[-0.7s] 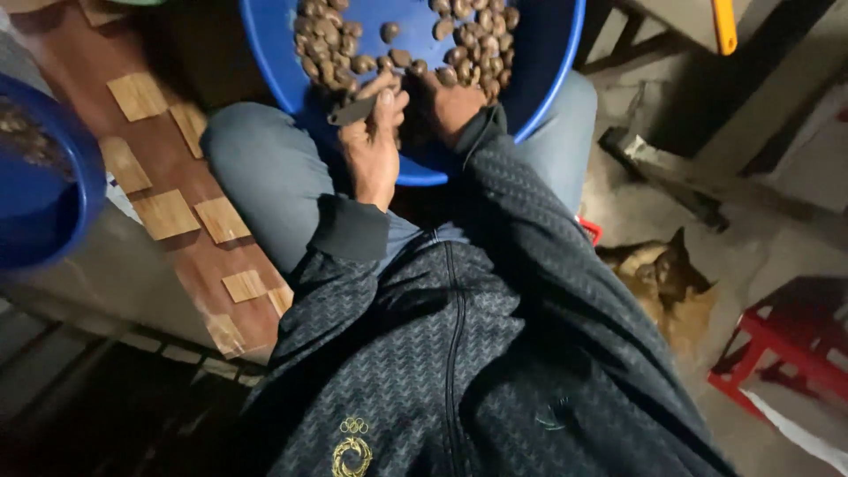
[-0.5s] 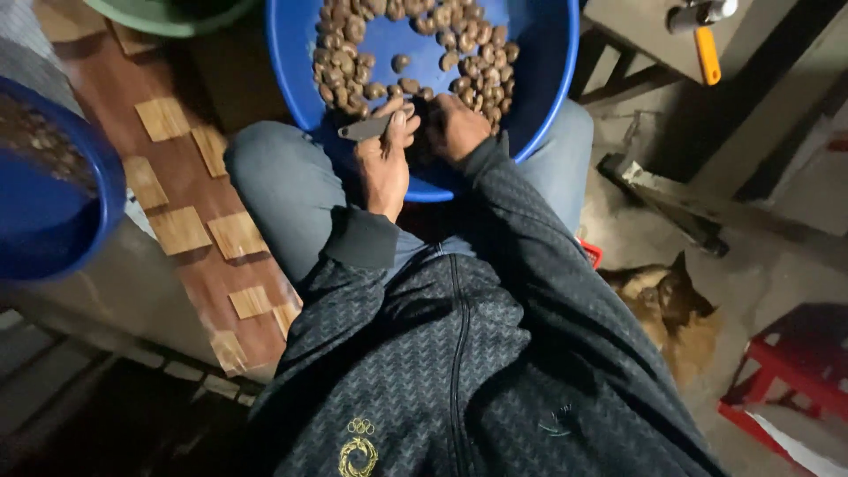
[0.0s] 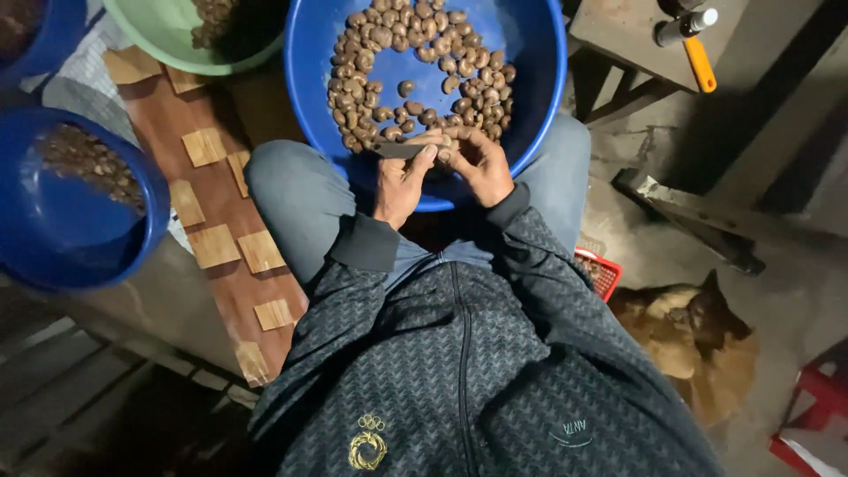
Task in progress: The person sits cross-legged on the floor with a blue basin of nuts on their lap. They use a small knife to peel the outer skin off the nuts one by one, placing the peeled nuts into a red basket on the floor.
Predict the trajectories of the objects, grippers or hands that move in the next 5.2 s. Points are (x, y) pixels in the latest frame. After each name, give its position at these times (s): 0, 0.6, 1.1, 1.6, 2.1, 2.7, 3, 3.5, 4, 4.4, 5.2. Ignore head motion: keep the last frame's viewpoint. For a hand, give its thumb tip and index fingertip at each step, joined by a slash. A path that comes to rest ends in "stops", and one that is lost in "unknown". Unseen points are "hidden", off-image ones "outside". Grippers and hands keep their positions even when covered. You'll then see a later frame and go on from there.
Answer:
small dark knife: (401, 151) (399, 150) (402, 151) (402, 154) (395, 152) (397, 149) (397, 149) (399, 149) (382, 144) (385, 147) (379, 141)
small brown nut: (445, 154) (441, 146) (442, 149) (442, 153) (442, 147) (445, 149) (439, 151) (438, 151) (509, 137) hidden hidden
left hand: (432, 147)/(441, 137) (426, 147)/(435, 138) (427, 147)/(437, 139) (434, 149)/(441, 140) (423, 146)/(433, 137) (424, 144)/(433, 134) (422, 146)/(431, 138) (424, 145)/(433, 138) (409, 142)/(414, 137) (416, 147)/(423, 135) (403, 139)/(411, 127)
right hand: (439, 154)/(443, 130) (434, 158)/(437, 133) (435, 156)/(440, 140) (434, 153)/(435, 137) (437, 153)/(437, 130) (438, 156)/(441, 132) (433, 159)/(436, 133) (431, 161)/(435, 133) (510, 141)/(509, 124) (607, 246)/(604, 245) (472, 133)/(469, 105)

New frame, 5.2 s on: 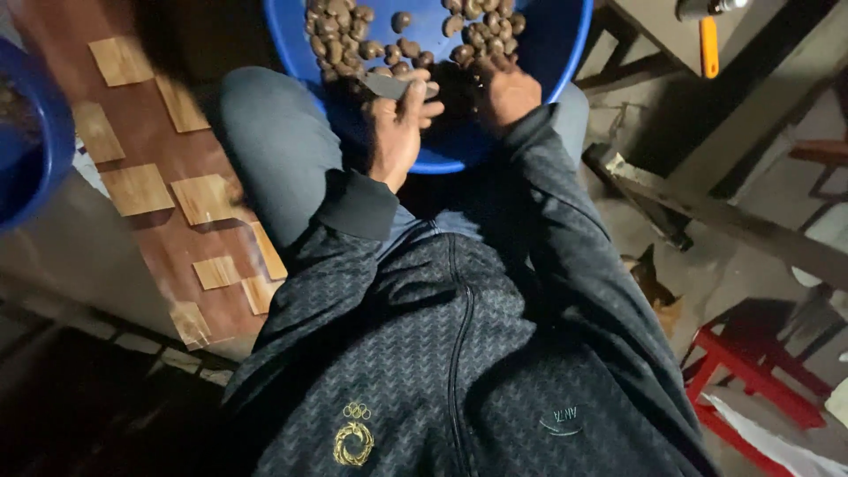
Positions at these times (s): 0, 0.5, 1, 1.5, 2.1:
small dark knife: (387, 86) (390, 86) (408, 92) stops
left hand: (418, 88)/(424, 75) (419, 85)/(428, 73) (441, 87)/(456, 73) stops
right hand: (480, 90)/(481, 57) (469, 102)/(473, 69) (463, 93)/(468, 72) (462, 101)/(466, 72) (462, 106)/(466, 72)

